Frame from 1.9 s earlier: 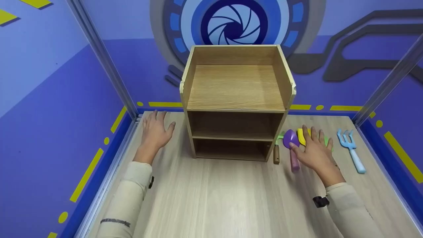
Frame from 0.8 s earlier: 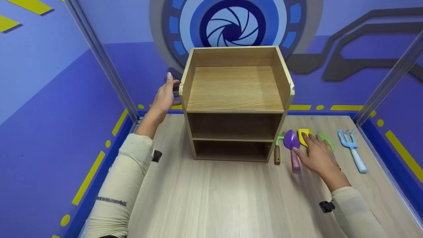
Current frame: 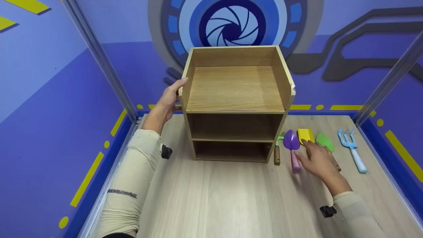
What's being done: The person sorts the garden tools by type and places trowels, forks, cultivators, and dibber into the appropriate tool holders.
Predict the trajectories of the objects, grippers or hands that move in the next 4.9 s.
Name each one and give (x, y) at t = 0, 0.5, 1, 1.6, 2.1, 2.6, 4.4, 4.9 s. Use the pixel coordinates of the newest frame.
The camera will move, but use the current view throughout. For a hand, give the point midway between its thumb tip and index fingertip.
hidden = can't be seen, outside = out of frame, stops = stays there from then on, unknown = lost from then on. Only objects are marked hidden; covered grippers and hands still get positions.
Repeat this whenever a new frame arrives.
right hand: (300, 149) (301, 152) (319, 154) (353, 154) (358, 156) (357, 164) unknown

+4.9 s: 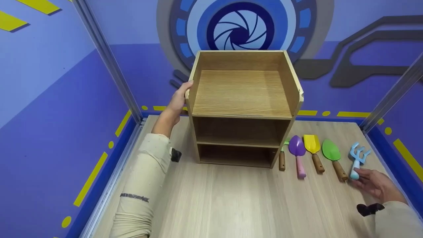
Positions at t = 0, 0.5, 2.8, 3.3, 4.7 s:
light blue garden fork: (357, 161) (355, 160) (339, 129) (331, 121) (318, 100)
right hand: (355, 172) (353, 170) (340, 144) (336, 138) (323, 123)

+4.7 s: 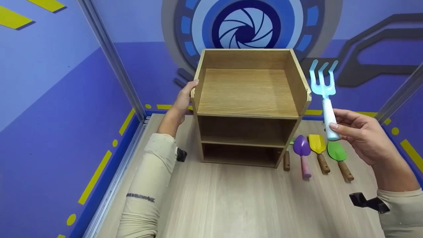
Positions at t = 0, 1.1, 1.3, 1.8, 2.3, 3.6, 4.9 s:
light blue garden fork: (327, 100) (281, 105) (273, 104) (253, 99) (241, 92) (227, 88) (217, 82)
right hand: (331, 123) (287, 127) (279, 125) (260, 117) (246, 107) (228, 99) (216, 92)

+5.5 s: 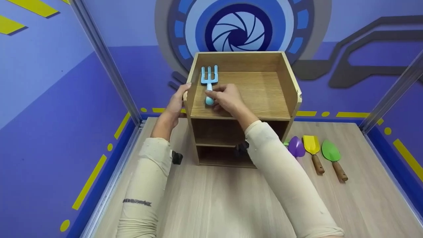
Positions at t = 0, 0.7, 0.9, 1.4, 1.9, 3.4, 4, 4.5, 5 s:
right hand: (209, 95) (210, 94) (210, 94) (210, 95) (210, 95) (213, 92) (218, 88) (239, 113) (275, 135)

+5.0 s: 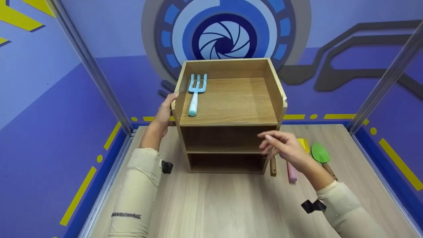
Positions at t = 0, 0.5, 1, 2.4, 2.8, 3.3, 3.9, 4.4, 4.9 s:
right hand: (264, 140) (311, 140) (334, 148) (336, 170) (329, 173) (325, 172) (323, 173) (319, 172) (318, 171)

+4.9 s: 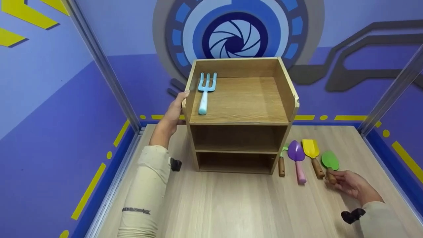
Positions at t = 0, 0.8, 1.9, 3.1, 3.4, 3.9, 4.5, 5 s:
green trowel with wooden handle: (330, 167) (332, 166) (324, 149) (317, 135) (318, 131) (317, 125) (320, 118) (316, 114)
right hand: (329, 173) (331, 171) (326, 157) (322, 147) (323, 144) (321, 139) (324, 133) (321, 129)

